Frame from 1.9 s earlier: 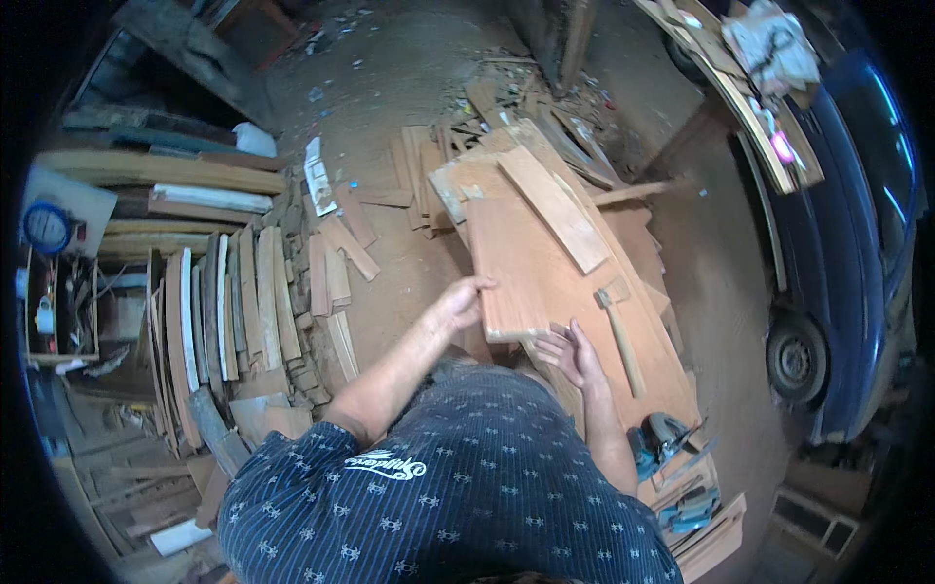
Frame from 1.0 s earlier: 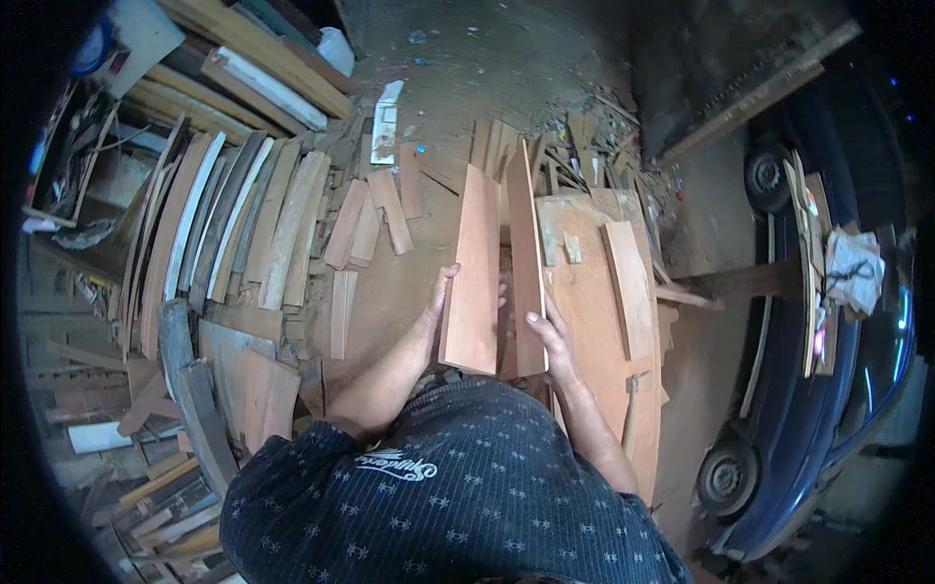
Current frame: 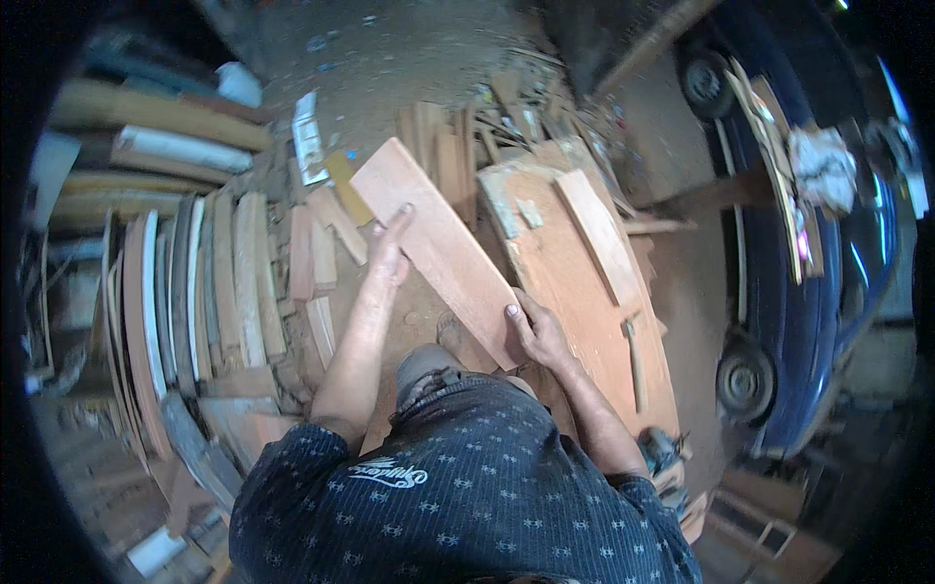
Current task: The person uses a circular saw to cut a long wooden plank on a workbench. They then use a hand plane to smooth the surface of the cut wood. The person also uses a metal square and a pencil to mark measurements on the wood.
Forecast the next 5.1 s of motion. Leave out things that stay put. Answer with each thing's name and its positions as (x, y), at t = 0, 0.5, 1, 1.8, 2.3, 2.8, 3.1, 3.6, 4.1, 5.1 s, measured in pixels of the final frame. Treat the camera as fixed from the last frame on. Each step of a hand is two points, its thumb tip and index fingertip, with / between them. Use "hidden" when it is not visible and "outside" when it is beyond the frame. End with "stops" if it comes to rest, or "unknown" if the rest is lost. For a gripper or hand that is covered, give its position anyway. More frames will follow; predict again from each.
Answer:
pair of thin wooden boards: (441, 251) (568, 274) (680, 428) (674, 542) stops
wooden plank with weathered face: (596, 237) (596, 237) (596, 237) (596, 237) (596, 237) (611, 247) (620, 246) (600, 257) (610, 256) (552, 284)
left hand: (406, 208)/(408, 202) (565, 215)/(571, 220) (650, 320)/(640, 322) (547, 367)/(530, 376) (592, 320)/(575, 320) (578, 247)/(597, 221) (586, 250)/(604, 229) (569, 257)/(585, 250) (592, 301)/(569, 299) (560, 304)/(532, 304)
right hand: (513, 308)/(509, 291) (569, 376)/(614, 351) (661, 472)/(690, 473) (722, 562)/(723, 554) outside (830, 488)/(813, 487) (848, 448)/(828, 447) (849, 413)/(837, 407) (601, 331)/(628, 314) (569, 357)/(579, 339)

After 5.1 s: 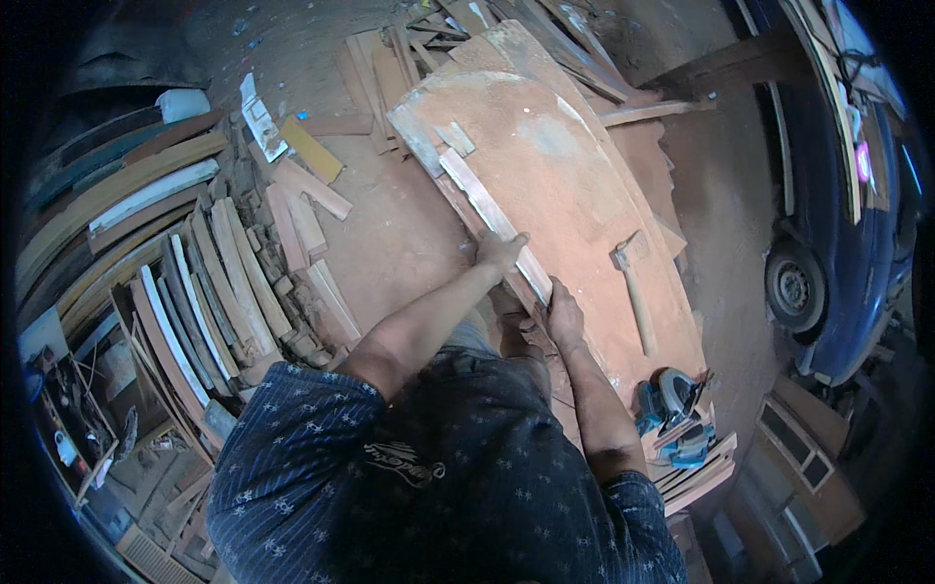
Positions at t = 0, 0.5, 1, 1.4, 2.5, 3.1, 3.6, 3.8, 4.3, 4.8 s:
teal circular saw: (668, 400) (667, 395) (682, 398) (671, 437) (564, 368) (563, 363) (556, 353) (550, 347) (540, 334) (522, 318)
left hand: (525, 235)/(496, 238) (385, 266)/(388, 277) (423, 328)/(414, 317) (612, 396)/(602, 376) (540, 324)/(530, 311) (538, 327)/(533, 318) (531, 315)/(525, 312) (527, 310)/(519, 308) (517, 295)/(509, 290) (502, 278)/(494, 274)
right hand: (539, 304)/(553, 278) (616, 382)/(629, 377) (655, 392)/(662, 388) (679, 465)/(680, 453) (560, 404)/(572, 392) (559, 395)/(570, 383) (555, 385)/(567, 373) (549, 382)/(561, 369) (540, 370)/(550, 359) (522, 354)/(532, 343)

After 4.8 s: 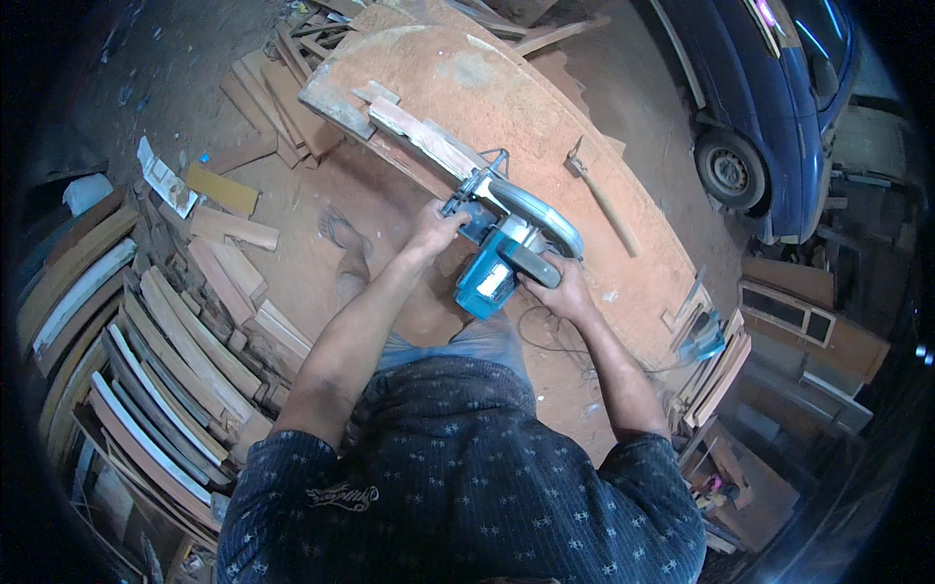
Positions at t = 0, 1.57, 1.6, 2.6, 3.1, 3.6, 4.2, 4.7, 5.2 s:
wooden plank with weathered face: (435, 147) (435, 147) (435, 147) (435, 147) (435, 147) (435, 147) (411, 161) (547, 180) (493, 213)
teal circular saw: (508, 244) (437, 190) (434, 189) (397, 163) (368, 140) (431, 180) (626, 376) (639, 378) (617, 389)
left hand: (468, 216)/(458, 217) (393, 168)/(386, 169) (393, 167)/(386, 169) (354, 140)/(349, 147) (327, 121)/(325, 128) (377, 147)/(371, 148) (502, 227)/(518, 211) (617, 239)/(645, 197) (441, 180)/(453, 159)
right hand: (524, 280)/(529, 266) (442, 226)/(451, 215) (442, 225)/(451, 214) (389, 193)/(407, 181) (348, 165)/(371, 152) (434, 240)/(449, 206) (604, 415)/(618, 394) (622, 412)/(634, 399) (605, 420)/(614, 414)

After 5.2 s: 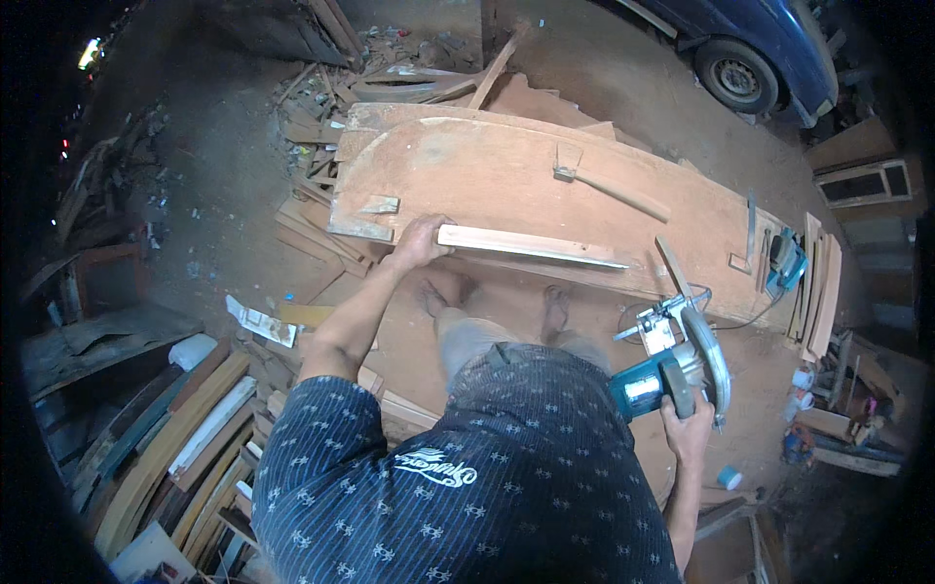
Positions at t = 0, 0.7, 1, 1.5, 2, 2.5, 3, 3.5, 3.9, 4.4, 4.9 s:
wooden plank with weathered face: (529, 245) (490, 229) (484, 228) (453, 220) stops
teal circular saw: (672, 365) (644, 338) (651, 323) (626, 291) (606, 278) (592, 279) (567, 271) (538, 270) (516, 268) (473, 266) (433, 259)
left hand: (450, 247)/(450, 226) (389, 235)/(390, 217) (383, 231)/(378, 208) (578, 281)/(566, 288) (554, 271)/(543, 281) (543, 269)/(536, 280) (522, 265)/(520, 276) (496, 261)/(494, 272) (478, 262)/(472, 270) (438, 259)/(435, 265) (405, 255)/(405, 261)
right hand: (667, 401)/(679, 391) (637, 387)/(653, 377) (653, 364)/(665, 350) (637, 321)/(641, 303) (626, 305)/(627, 285) (612, 302)/(613, 283) (585, 293)/(587, 271) (556, 291)/(559, 275) (534, 291)/(536, 277) (486, 289)/(490, 276) (444, 284)/(450, 272)

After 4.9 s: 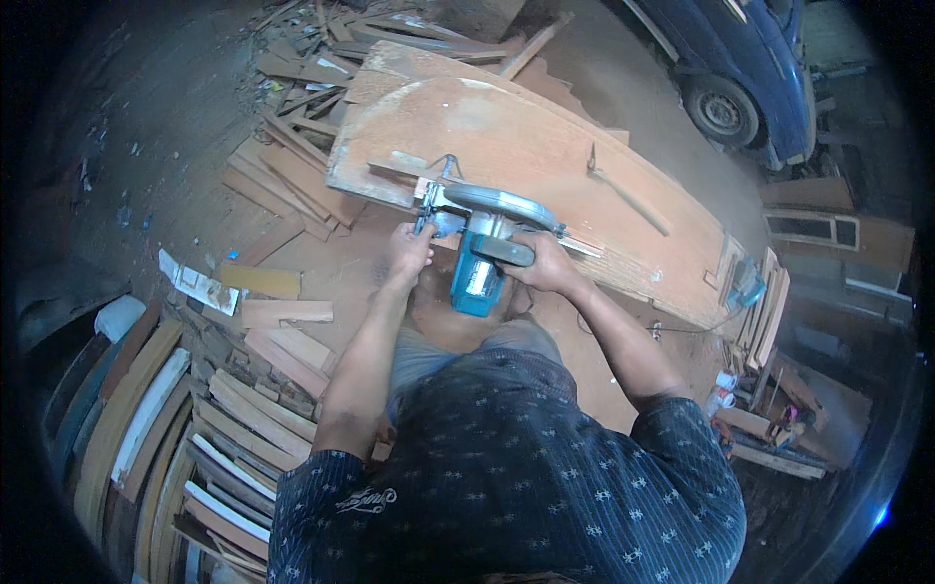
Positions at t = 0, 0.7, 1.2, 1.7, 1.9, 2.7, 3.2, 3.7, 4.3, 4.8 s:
wooden plank with weathered face: (579, 248) (579, 248) (579, 248) (539, 225) (559, 217) (723, 264) (633, 349) (578, 416) (683, 404) (750, 367)
thin wooden board with knot: hidden hidden (548, 204) (530, 198) (551, 203) (682, 251) (622, 284) (612, 310) (792, 350) (810, 343)
teal circular saw: (488, 238) (424, 220) (415, 199) (725, 223) (744, 246) (705, 266) stops
left hand: (432, 225)/(427, 232) (376, 210)/(371, 218) (341, 200)/(348, 204) (522, 194)/(486, 233) (511, 201)/(495, 216) (570, 238)/(562, 240) (518, 298)/(522, 290) (474, 316)/(453, 311) (524, 331)/(528, 324) (630, 292)/(626, 295)
right hand: (504, 267)/(509, 256) (431, 249)/(443, 235) (429, 240)/(440, 208) (758, 222)/(750, 196) (735, 236)/(732, 216) (617, 277)/(604, 253) (584, 286)/(571, 286) (586, 308)/(597, 277) (733, 312)/(714, 307) (765, 330)/(762, 322)

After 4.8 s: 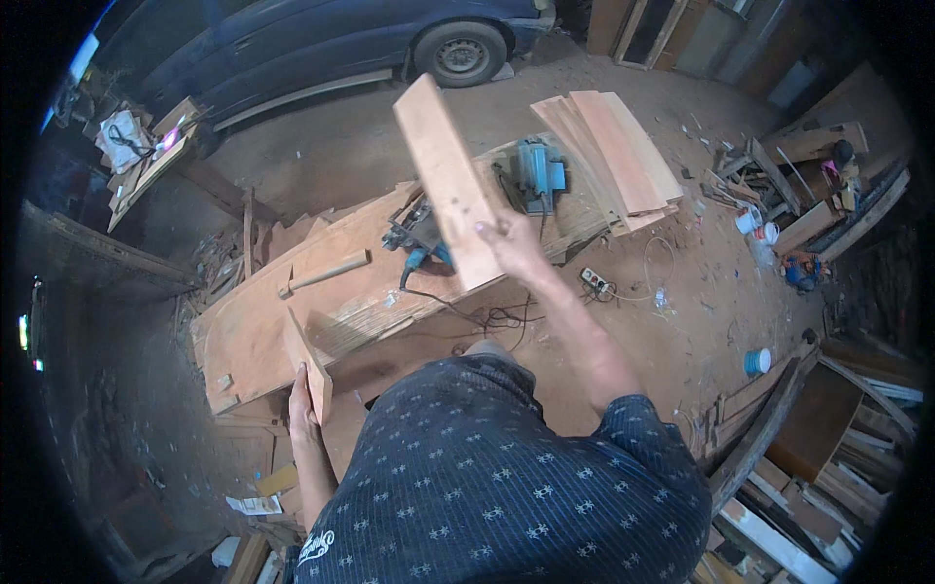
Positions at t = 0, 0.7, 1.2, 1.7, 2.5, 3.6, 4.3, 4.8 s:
wooden plank with weathered face: (308, 365) (277, 329) (247, 336) (320, 300) (332, 242) (282, 309) (281, 316) (335, 353)
thin wooden board with knot: (449, 182) (588, 132) stops
metal try square: (473, 189) (473, 189) (473, 189) (473, 189) (506, 173) (396, 281) (396, 291) (507, 187)
left hand: (302, 365)/(318, 363) (302, 322)/(313, 327) (300, 328)/(315, 326) (330, 331)/(338, 328) (331, 291)/(342, 291) (318, 306)/(324, 308) (323, 315)/(327, 316) (376, 381)/(390, 377)
right hand: (475, 228)/(477, 219) (474, 224)/(477, 206) (362, 306)/(360, 302) (460, 220)/(460, 220) (525, 210)/(526, 208) (451, 267)/(461, 265) (455, 277)/(466, 272) (537, 214)/(541, 215)

